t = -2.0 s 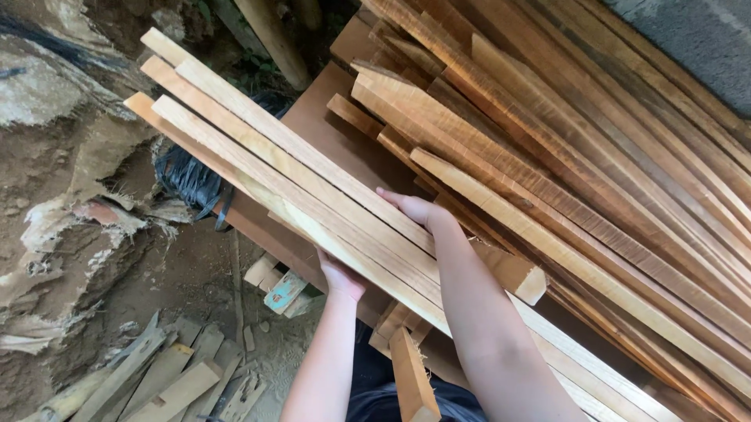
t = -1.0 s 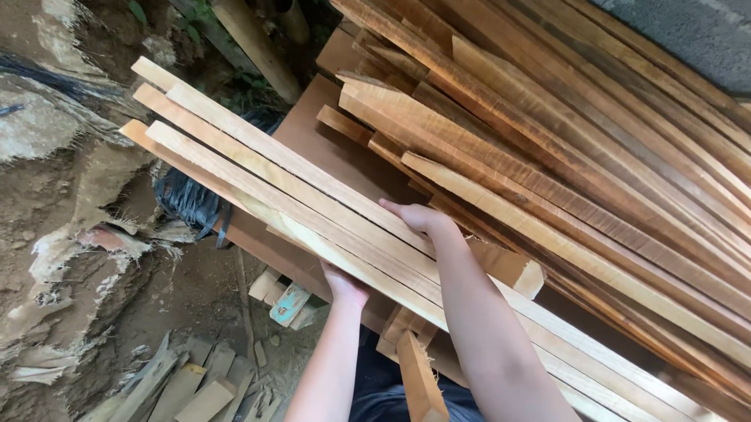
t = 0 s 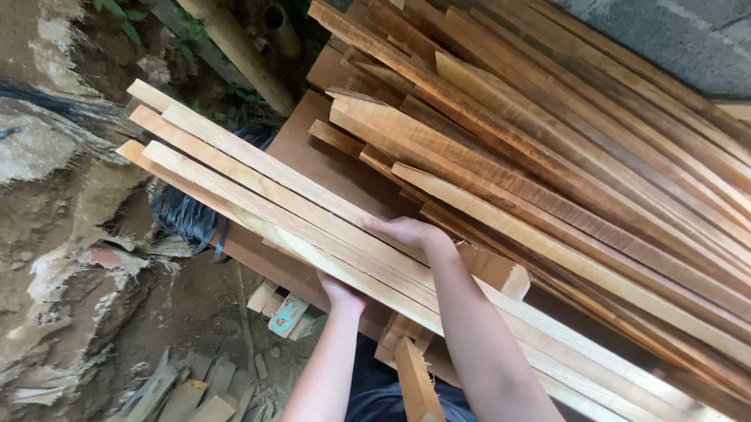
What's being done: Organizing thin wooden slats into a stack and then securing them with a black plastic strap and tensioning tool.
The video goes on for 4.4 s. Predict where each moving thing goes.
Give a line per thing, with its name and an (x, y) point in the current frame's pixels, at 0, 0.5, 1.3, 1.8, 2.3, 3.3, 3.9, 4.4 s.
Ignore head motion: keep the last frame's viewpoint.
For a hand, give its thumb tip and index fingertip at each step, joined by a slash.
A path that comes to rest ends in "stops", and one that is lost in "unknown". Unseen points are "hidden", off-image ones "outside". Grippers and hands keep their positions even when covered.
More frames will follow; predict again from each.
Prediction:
bundle of pale wooden slats: (417, 286) (424, 287) (424, 285) (427, 281) (424, 280) (428, 283) (432, 292) (467, 308)
left hand: (304, 269)/(331, 258) (355, 256)/(336, 261) (357, 255)/(342, 255) (319, 271)/(348, 262) (329, 258)/(356, 256) (335, 264)/(354, 267) (358, 262)/(371, 267) (412, 321)/(414, 336)
right hand: (360, 222)/(381, 237) (367, 236)/(391, 235) (374, 238)/(392, 237) (368, 223)/(392, 230) (368, 215)/(395, 231) (373, 234)/(402, 225) (378, 238)/(404, 226) (457, 342)/(460, 328)

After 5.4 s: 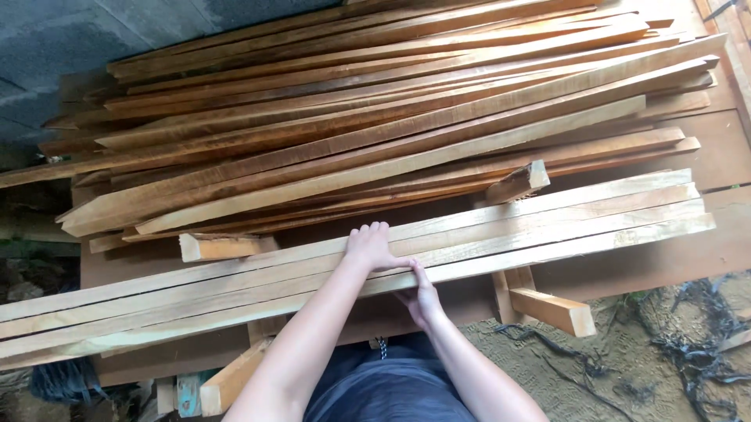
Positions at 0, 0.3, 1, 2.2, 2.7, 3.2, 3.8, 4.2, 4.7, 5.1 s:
bundle of pale wooden slats: (370, 267) (368, 264) (356, 267) (289, 278) (288, 282) (291, 280) (289, 267) stops
black plastic strap: hidden hidden hidden hidden hidden hidden hidden hidden (131, 348) (127, 328)
left hand: (413, 262)/(384, 232) (386, 301)/(378, 240) (360, 299)/(368, 254) (166, 286)/(208, 304) (164, 308)/(205, 297) (156, 304)/(205, 294) (177, 335)/(181, 334) (111, 374)/(114, 357) (127, 378)/(128, 362) (138, 369)/(131, 359)
right hand: (412, 255)/(411, 263) (397, 302)/(411, 312) (390, 295)/(376, 242) (168, 293)/(219, 268) (148, 293)/(206, 272) (171, 286)/(207, 263) (109, 342)/(107, 335) (129, 350)/(145, 338) (132, 360)/(146, 355) (134, 327)/(150, 327)

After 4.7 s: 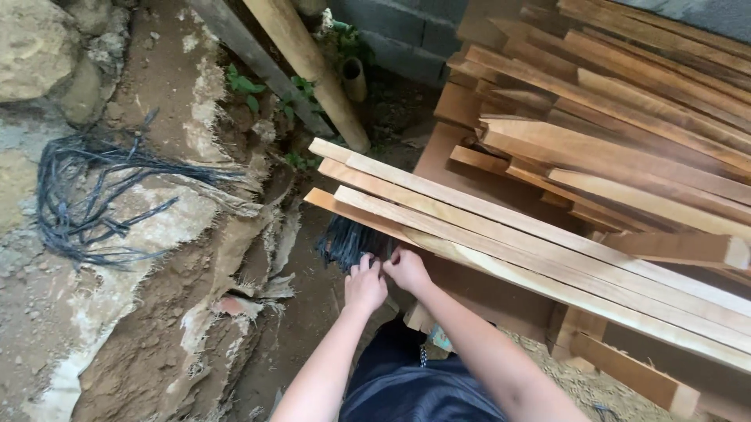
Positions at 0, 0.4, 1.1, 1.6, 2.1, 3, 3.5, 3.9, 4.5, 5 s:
bundle of pale wooden slats: (546, 265) (546, 265) (546, 265) (562, 290) (561, 291) (549, 285) (565, 282) stops
black plastic strap: (386, 252) (466, 252) (521, 215) (583, 282) (563, 290) (545, 279) (526, 277) (574, 279) (593, 260) (603, 257)
left hand: (383, 281)/(379, 263) (393, 277)/(379, 262) (459, 284)/(457, 286) (485, 279)/(500, 272) (479, 278)/(494, 269) (486, 284)/(500, 273) (516, 303)/(511, 303) (571, 322)/(567, 315) (607, 288)/(599, 285) (596, 283)/(593, 284)
right hand: (386, 265)/(393, 266) (484, 258)/(485, 263) (521, 213)/(519, 224) (532, 222)/(531, 232) (532, 216)/(530, 230) (524, 217)/(530, 226) (547, 235)/(549, 237) (579, 259)/(567, 248) (590, 247)/(581, 247) (617, 234)/(602, 234)

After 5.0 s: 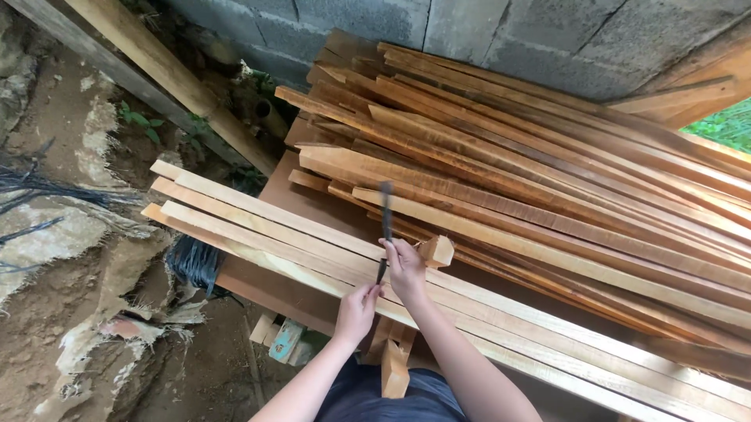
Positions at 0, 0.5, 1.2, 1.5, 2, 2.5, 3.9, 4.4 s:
black plastic strap: (383, 265) (378, 242) (381, 257) (382, 263) (383, 254) (379, 259) stops
left hand: (377, 289)/(382, 291) (382, 254)/(385, 257) (376, 246)/(387, 255) (375, 249)/(381, 252) (387, 246)/(391, 248) (389, 258)/(387, 255) (384, 256)/(384, 254) (378, 254)/(379, 252)
right hand: (387, 243)/(379, 244) (388, 255)/(382, 250) (383, 251)/(381, 263) (390, 250)/(385, 257) (389, 249)/(390, 259) (386, 244)/(380, 247) (387, 261)/(384, 251) (388, 259)/(381, 249)

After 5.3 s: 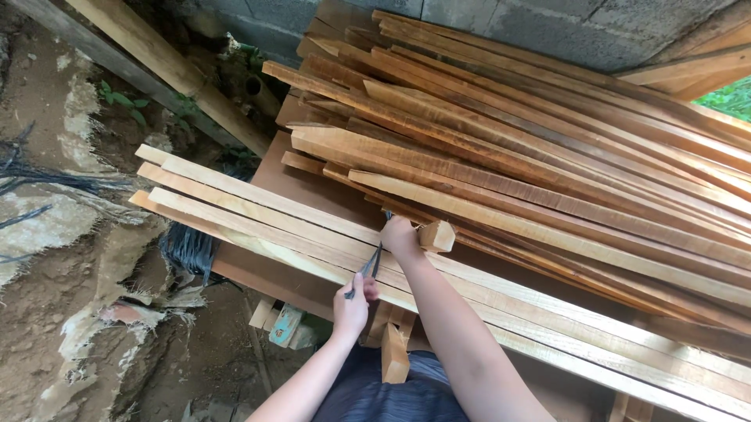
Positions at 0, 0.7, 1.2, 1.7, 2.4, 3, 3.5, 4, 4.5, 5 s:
black plastic strap: (372, 263) (372, 264) (371, 271) (376, 266) (389, 258) (390, 259) (395, 249) (396, 250) (386, 254) (390, 243)
left hand: (360, 275)/(376, 282) (360, 279)/(376, 286) (353, 293)/(372, 300) (361, 280)/(360, 299) (389, 267)/(397, 289) (392, 273)/(377, 269) (392, 251)/(390, 261) (393, 259)/(395, 275) (379, 263)/(384, 280) (392, 247)/(387, 255)

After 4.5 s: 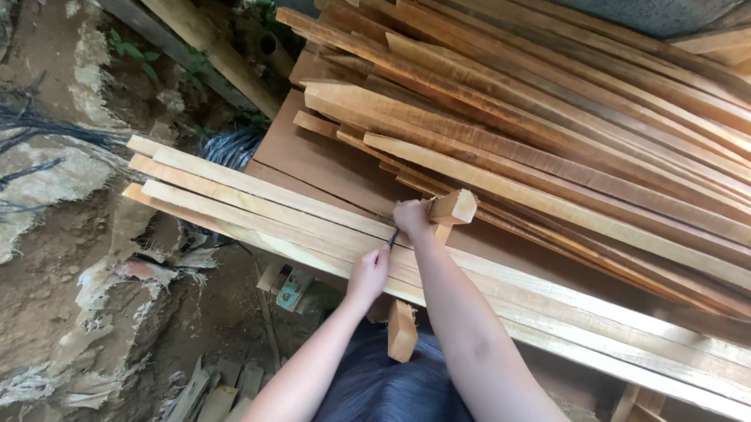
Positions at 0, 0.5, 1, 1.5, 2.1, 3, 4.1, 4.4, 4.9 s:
bundle of pale wooden slats: (422, 277) (427, 275) (434, 271) (432, 268) (427, 278) (419, 265) (431, 265) (430, 270) (431, 264)
black plastic strap: (393, 238) (398, 227) (400, 224) (401, 221) (392, 225) (391, 233) (396, 228) (394, 232) (399, 226)
left hand: (386, 249)/(390, 266) (400, 232)/(394, 240) (400, 227)/(392, 229) (400, 227)/(392, 231) (397, 226)/(395, 246) (391, 235)/(391, 256) stops
right hand: (400, 206)/(400, 214) (398, 216)/(403, 228) (404, 212)/(406, 228) (404, 211)/(404, 226) (403, 199)/(395, 208) (394, 206)/(400, 212) (399, 207)/(411, 227) (395, 206)/(403, 222) (405, 206)/(398, 219)

